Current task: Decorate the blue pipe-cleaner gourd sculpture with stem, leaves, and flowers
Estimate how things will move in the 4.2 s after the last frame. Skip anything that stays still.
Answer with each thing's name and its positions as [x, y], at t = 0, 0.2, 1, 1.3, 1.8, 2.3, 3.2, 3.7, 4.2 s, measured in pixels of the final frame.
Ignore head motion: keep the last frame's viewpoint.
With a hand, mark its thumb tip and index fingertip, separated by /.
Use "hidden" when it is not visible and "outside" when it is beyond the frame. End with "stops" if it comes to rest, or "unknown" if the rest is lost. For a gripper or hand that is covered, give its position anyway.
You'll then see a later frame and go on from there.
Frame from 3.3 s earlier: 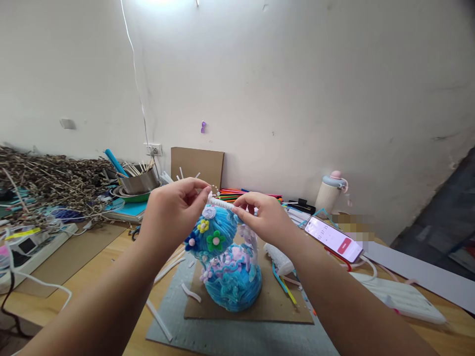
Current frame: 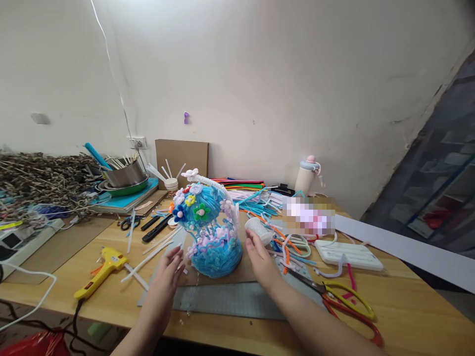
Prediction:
blue pipe-cleaner sculpture with flowers: [211, 227] [211, 226] [212, 226] [214, 226] [209, 225] [206, 224] [200, 220] [200, 219] [208, 223]
thin string of pearl beads: [189, 282] [189, 282] [189, 282] [187, 251] [185, 188] [184, 175] [186, 178] [177, 250] hidden
left hand: [181, 255]/[182, 248] [182, 262]/[186, 254] [188, 240]/[189, 242] [191, 231]/[195, 236] [182, 184]/[180, 180] [192, 178]/[192, 177] [191, 178]/[192, 180] [176, 202]/[182, 207] unknown

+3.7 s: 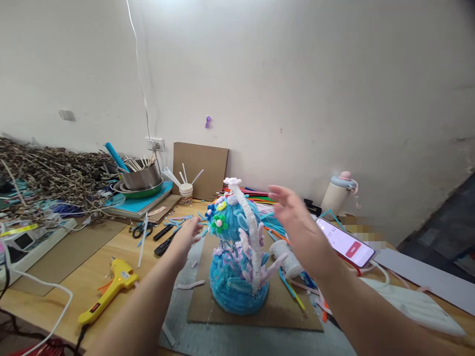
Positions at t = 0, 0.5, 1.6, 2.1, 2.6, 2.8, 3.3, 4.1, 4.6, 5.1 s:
yellow hot glue gun: [115, 286] [115, 286] [115, 286] [100, 285] [124, 247] [125, 236] [180, 208] [191, 221] [193, 220] [199, 225]
thin string of pearl beads: [212, 297] hidden hidden hidden hidden hidden [254, 225] [264, 228] stops
right hand: [275, 206]/[267, 195] [288, 329]/[273, 303] [293, 294]/[285, 273] [315, 313]/[302, 294] [270, 213]/[262, 209] [247, 206]/[237, 201] [253, 205]/[244, 200] [252, 201]/[253, 200] stops

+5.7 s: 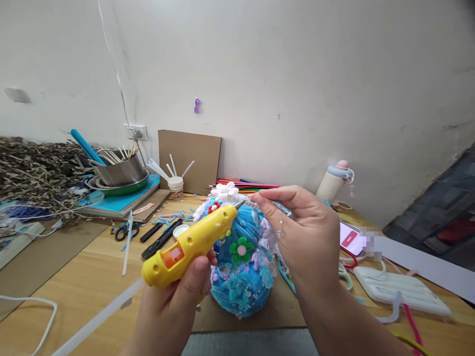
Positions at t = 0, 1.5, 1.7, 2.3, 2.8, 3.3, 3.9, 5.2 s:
blue pipe-cleaner sculpture with flowers: [236, 255] [230, 256] [231, 255] [244, 257] [252, 256] stops
yellow hot glue gun: [190, 247] [70, 281] [95, 279] [95, 291] stops
thin string of pearl beads: [280, 231] [247, 237] [250, 238] [254, 206] [248, 203] [249, 204] [248, 203] [245, 202]
left hand: [202, 254]/[213, 260] [87, 286]/[83, 291] [95, 285]/[88, 291] [242, 212]/[238, 211] [238, 208]/[237, 204] [244, 209]/[240, 214] [244, 208]/[240, 216] [242, 204]/[234, 215]
right hand: [258, 197]/[260, 196] [251, 213]/[248, 215] [255, 216]/[251, 219] [255, 201]/[253, 194] [258, 206]/[257, 199] [258, 206]/[257, 202] [258, 206]/[256, 202] [258, 205]/[250, 198]

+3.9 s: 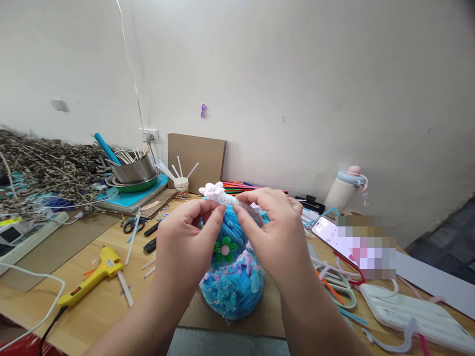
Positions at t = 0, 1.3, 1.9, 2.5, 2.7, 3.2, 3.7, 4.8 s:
left hand: [223, 209]/[222, 216] [221, 205]/[216, 216] [221, 209]/[209, 215] [221, 207]/[192, 184] [221, 207]/[192, 182] [223, 204]/[193, 182] [222, 204]/[194, 184] [174, 256]/[151, 246]
right hand: [238, 208]/[236, 204] [238, 207]/[230, 199] [237, 208]/[229, 201] [236, 208]/[229, 202] [236, 208]/[229, 203] [235, 208]/[228, 202] [235, 208]/[227, 201] [265, 219]/[257, 199]

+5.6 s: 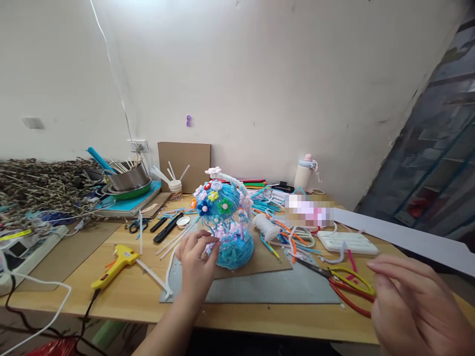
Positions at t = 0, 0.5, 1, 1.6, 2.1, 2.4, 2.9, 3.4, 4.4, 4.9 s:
thin string of pearl beads: [220, 238] [216, 251] [218, 247] [222, 240] [222, 241] [237, 229] [247, 222] [257, 204] [256, 216] [251, 245]
left hand: [217, 241]/[218, 242] [214, 256]/[215, 249] [218, 253]/[217, 244] [208, 253]/[206, 242] [205, 250]/[201, 236] [210, 187]/[200, 170] [225, 178]/[222, 176] [222, 180]/[220, 178] [220, 174]/[214, 168] [254, 263]/[255, 261]
right hand: [368, 272]/[366, 269] [284, 273]/[275, 266] [228, 202]/[219, 186] [237, 202]/[224, 197] [256, 241]/[240, 222] [266, 255]/[249, 238] [263, 244]/[253, 232] [277, 216]/[270, 211] [267, 224]/[268, 222] [255, 231]/[251, 233]

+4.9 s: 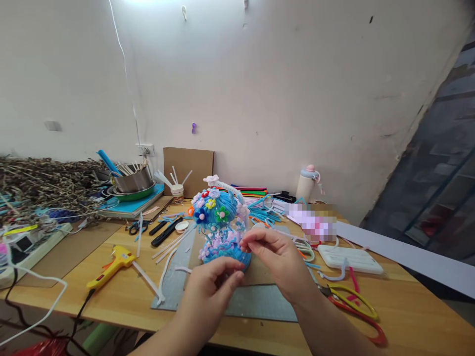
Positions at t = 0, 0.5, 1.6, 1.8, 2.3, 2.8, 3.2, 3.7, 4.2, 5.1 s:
blue pipe-cleaner sculpture with flowers: [221, 226] [221, 226] [225, 221] [224, 218] [223, 219] [222, 220] [222, 219] [224, 218] stops
thin string of pearl beads: [243, 254] [217, 228] [226, 194] [218, 197] [226, 181] [229, 181] [241, 185] [251, 183] [270, 173] [254, 232]
left hand: [244, 273]/[247, 272] [210, 223]/[206, 219] [224, 194]/[225, 197] [215, 190]/[214, 186] [217, 185]/[212, 174] [218, 186]/[213, 175] [214, 186]/[208, 171] [217, 185]/[226, 184] [220, 194]/[229, 193] [254, 220]/[253, 219]
right hand: [247, 240]/[243, 242] [243, 182]/[235, 185] [223, 189]/[224, 195] [222, 187]/[222, 190] [229, 176]/[229, 178] [235, 177]/[236, 180] [252, 185]/[254, 189] [264, 177]/[266, 182] [287, 165]/[288, 170] [269, 254]/[263, 250]

